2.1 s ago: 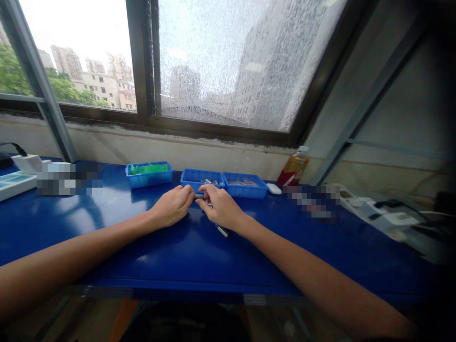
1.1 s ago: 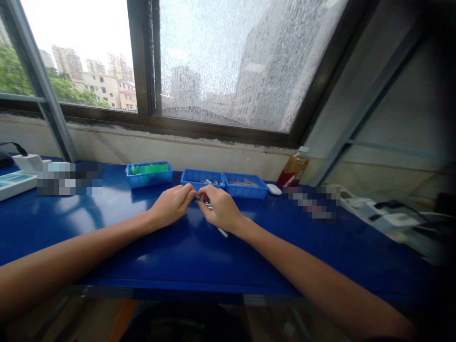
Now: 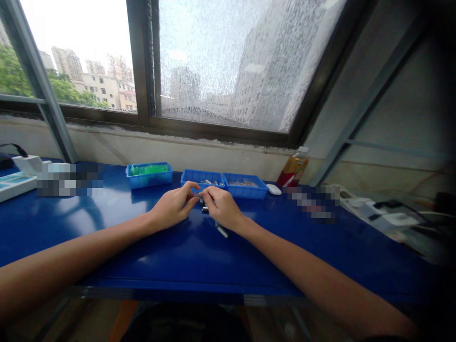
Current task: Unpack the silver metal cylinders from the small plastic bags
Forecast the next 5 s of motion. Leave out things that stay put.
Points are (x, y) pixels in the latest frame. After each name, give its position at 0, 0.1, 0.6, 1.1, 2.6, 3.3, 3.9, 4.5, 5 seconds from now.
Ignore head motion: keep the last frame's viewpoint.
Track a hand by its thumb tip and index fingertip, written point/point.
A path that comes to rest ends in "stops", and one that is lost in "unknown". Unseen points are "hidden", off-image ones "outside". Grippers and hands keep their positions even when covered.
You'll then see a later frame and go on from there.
left hand: (197, 198)/(199, 189) (197, 197)/(197, 193) (196, 195)/(198, 186) (194, 192)/(191, 202) (195, 193)/(193, 203) (197, 195)/(197, 197) (198, 197)/(199, 191) (198, 197)/(199, 190) (197, 196)/(196, 197)
right hand: (203, 193)/(203, 200) (203, 193)/(203, 201) (203, 193)/(202, 196) (200, 199)/(200, 192) (201, 199)/(199, 195) (201, 196)/(201, 192) (206, 191)/(203, 197) (204, 193)/(202, 196) (205, 193)/(204, 190)

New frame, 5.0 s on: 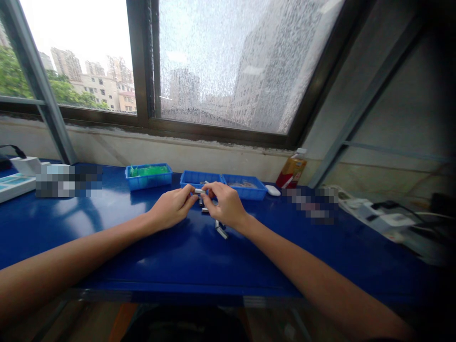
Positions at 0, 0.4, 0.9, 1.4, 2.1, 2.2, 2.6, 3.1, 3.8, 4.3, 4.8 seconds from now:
small silver metal cylinder: (199, 192) (220, 180) hidden hidden hidden hidden hidden hidden hidden hidden hidden
left hand: (196, 198)/(195, 198) (196, 211)/(196, 200) (195, 207)/(194, 198) (188, 202)/(189, 203) (194, 195)/(189, 206) (193, 194)/(193, 199) (197, 199)/(198, 196) (195, 196)/(199, 194) (194, 195)/(193, 202) (195, 198)/(197, 194) (194, 196)/(196, 191)
right hand: (204, 194)/(203, 192) (222, 181)/(223, 180) (222, 179)/(223, 180) (193, 208)/(192, 206) (195, 201)/(196, 201) (197, 197)/(197, 199) (200, 194)/(202, 204) (202, 193)/(204, 205) (198, 200)/(200, 198) (203, 189)/(205, 203) (200, 195)/(201, 198)

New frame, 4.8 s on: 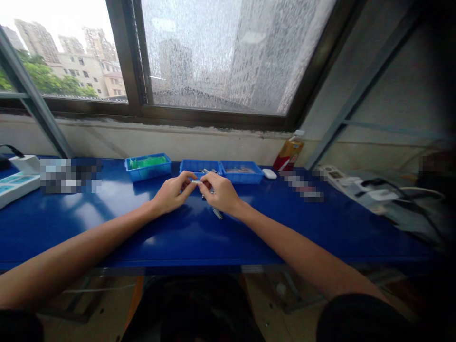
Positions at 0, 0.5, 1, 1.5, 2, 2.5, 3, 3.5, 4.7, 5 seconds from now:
small silver metal cylinder: (197, 181) (198, 181) (199, 181) (198, 181) (198, 181) (216, 171) hidden hidden hidden hidden
left hand: (195, 185)/(196, 181) (195, 184)/(195, 184) (196, 186)/(197, 182) (195, 184)/(196, 185) (195, 184)/(197, 183) (199, 195)/(203, 192) (194, 188)/(195, 188) (195, 186)/(198, 184) stops
right hand: (200, 184)/(201, 186) (199, 186)/(198, 182) (200, 184)/(200, 184) (199, 186)/(199, 184) (197, 188)/(198, 181) (217, 169)/(220, 171) (199, 191)/(199, 184) (199, 186)/(201, 188) (199, 185)/(201, 186) (199, 185)/(199, 185)

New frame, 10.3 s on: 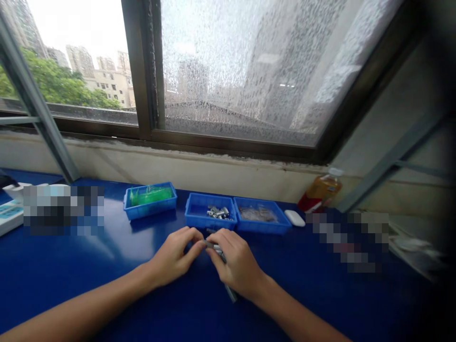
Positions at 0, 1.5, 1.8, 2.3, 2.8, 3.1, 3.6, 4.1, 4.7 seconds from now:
left hand: (204, 242)/(204, 246) (200, 240)/(199, 243) (199, 239)/(198, 247) (201, 246)/(203, 242) (201, 246)/(202, 247) (201, 246)/(205, 235) (200, 242)/(200, 246) (200, 241)/(199, 247) (203, 245)/(202, 250)

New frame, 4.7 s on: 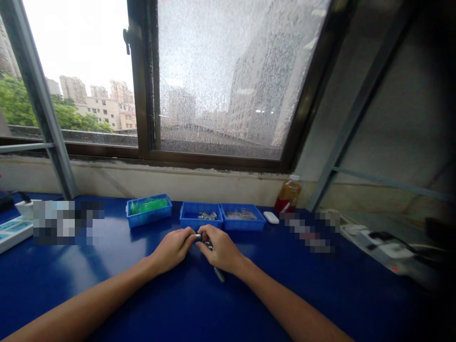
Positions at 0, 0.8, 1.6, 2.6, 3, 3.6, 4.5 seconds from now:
small silver metal cylinder: (197, 236) (200, 235) (212, 216) hidden hidden hidden hidden
bunch of silver metal cylinders: (215, 263) (215, 263) (217, 257) (199, 250) stops
left hand: (196, 237)/(196, 242) (198, 233)/(197, 244) (214, 267)/(219, 247) (190, 249)/(192, 249) (189, 248)/(189, 246) (185, 258)/(195, 245) (190, 254)/(193, 253)
right hand: (200, 242)/(199, 238) (203, 236)/(202, 235) (211, 219)/(210, 221) (200, 262)/(200, 245) (200, 268)/(201, 248) (205, 264)/(208, 249) (202, 265)/(206, 256)

